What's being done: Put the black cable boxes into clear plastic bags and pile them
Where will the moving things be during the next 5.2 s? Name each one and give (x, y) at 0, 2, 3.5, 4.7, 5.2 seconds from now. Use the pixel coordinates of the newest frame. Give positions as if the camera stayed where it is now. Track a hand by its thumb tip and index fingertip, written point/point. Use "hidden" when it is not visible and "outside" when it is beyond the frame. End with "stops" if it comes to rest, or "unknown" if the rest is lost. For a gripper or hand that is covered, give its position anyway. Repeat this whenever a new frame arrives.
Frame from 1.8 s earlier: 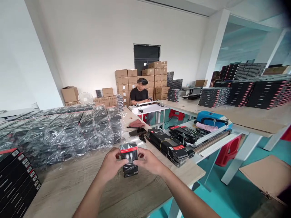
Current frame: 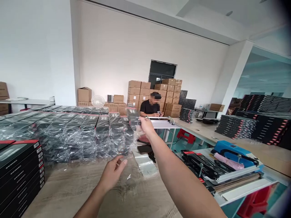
black cable box with red top: (134, 119) (127, 120) stops
clear plastic bag: (134, 122) (127, 123) stops
black cable box with red top: hidden (102, 183) (114, 202) stops
clear plastic bag: (127, 177) (124, 183) (123, 166) stops
left hand: (125, 160)/(124, 157) (105, 166)/(107, 168) (122, 175)/(121, 176) stops
right hand: (139, 117)/(137, 122) (125, 178)/(126, 178) (126, 173)/(127, 173) (129, 170)/(129, 168) (130, 169)/(126, 167)

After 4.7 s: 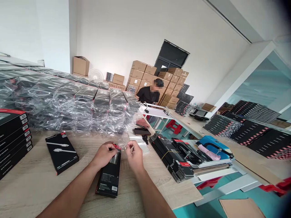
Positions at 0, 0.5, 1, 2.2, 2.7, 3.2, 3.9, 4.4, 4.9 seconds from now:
black cable box with red top: (110, 171) (109, 172) (108, 174) (112, 176) (114, 176) (114, 178) (115, 175) (114, 172) (117, 169)
clear plastic bag: (123, 142) (121, 144) (119, 143) (127, 145) (135, 139) (131, 141) (128, 142) stops
left hand: (118, 150)/(117, 151) (119, 149)/(116, 152) (117, 147)/(116, 152) (121, 150)/(121, 155) (121, 155)/(122, 146) (124, 160)/(120, 147) (122, 156)/(121, 145) (120, 152)/(122, 146) (119, 150)/(121, 144)
right hand: (126, 147)/(126, 145) (128, 146)/(123, 144) (123, 148)/(119, 145) (135, 141)/(132, 142) (140, 139)/(138, 137) (129, 146)/(127, 150) (129, 147)/(125, 145) (132, 147)/(133, 150) (132, 151)/(132, 153)

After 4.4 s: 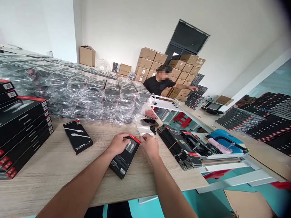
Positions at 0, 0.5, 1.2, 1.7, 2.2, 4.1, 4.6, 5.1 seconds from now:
black cable box with red top: (125, 157) (127, 155) (131, 146) (135, 149) (133, 147) (149, 128) (174, 128) (152, 116)
clear plastic bag: (139, 130) (138, 131) (141, 120) (137, 140) (135, 143) (147, 135) (172, 135) (152, 122)
left hand: (130, 140)/(131, 135) (129, 138)/(130, 133) (133, 132)/(130, 127) unknown
right hand: (142, 137)/(142, 139) (142, 140)/(141, 142) (146, 133)/(148, 135) (136, 157)/(136, 145) (134, 157)/(135, 143) (156, 137)/(153, 133) (182, 135)/(177, 133) (156, 115)/(153, 116)

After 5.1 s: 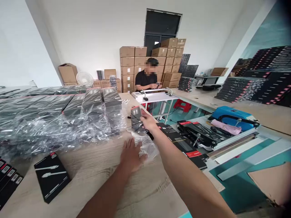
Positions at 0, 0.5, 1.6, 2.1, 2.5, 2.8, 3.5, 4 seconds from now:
clear plastic bag: (139, 126) (143, 136) hidden hidden hidden hidden hidden hidden
black cable box with red top: (51, 176) (51, 176) (102, 170) (118, 164) (113, 159) (111, 160) (112, 176) (113, 182)
clear plastic bag: hidden hidden hidden hidden hidden (144, 145) (138, 147) (139, 147)
right hand: (140, 117)/(139, 118) (134, 119)/(135, 120) outside/(105, 176) (105, 163)/(120, 135) (138, 158)/(133, 156) (160, 156)/(148, 150) (138, 152)/(144, 153) (142, 156)/(146, 154)

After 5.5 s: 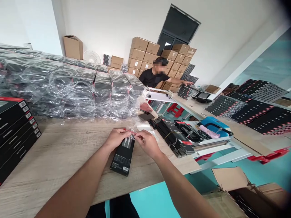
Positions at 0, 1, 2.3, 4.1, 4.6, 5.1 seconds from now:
black cable box with red top: (124, 154) (123, 153) (120, 160) (136, 142) stops
clear plastic bag: (134, 130) (134, 128) (136, 130) (140, 119) (140, 133) (138, 138)
left hand: (132, 133)/(131, 135) (131, 134)/(130, 135) (131, 144)/(126, 134) (133, 127)/(131, 122) unknown
right hand: (136, 137)/(136, 138) (139, 131)/(138, 134) (134, 132)/(135, 133) (147, 129)/(149, 128) (142, 147)/(140, 138) (142, 144)/(141, 136)

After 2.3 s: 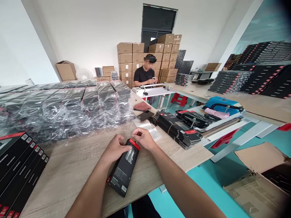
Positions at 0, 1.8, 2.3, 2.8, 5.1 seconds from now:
black cable box with red top: (124, 167) (131, 145) (135, 146) (134, 145) hidden
clear plastic bag: (135, 133) (131, 122) (135, 135) (134, 140) hidden
left hand: (131, 147)/(125, 139) (125, 131)/(123, 127) unknown
right hand: (132, 135)/(133, 136) (138, 130)/(141, 128) (139, 148)/(136, 141) (138, 146)/(136, 138) unknown

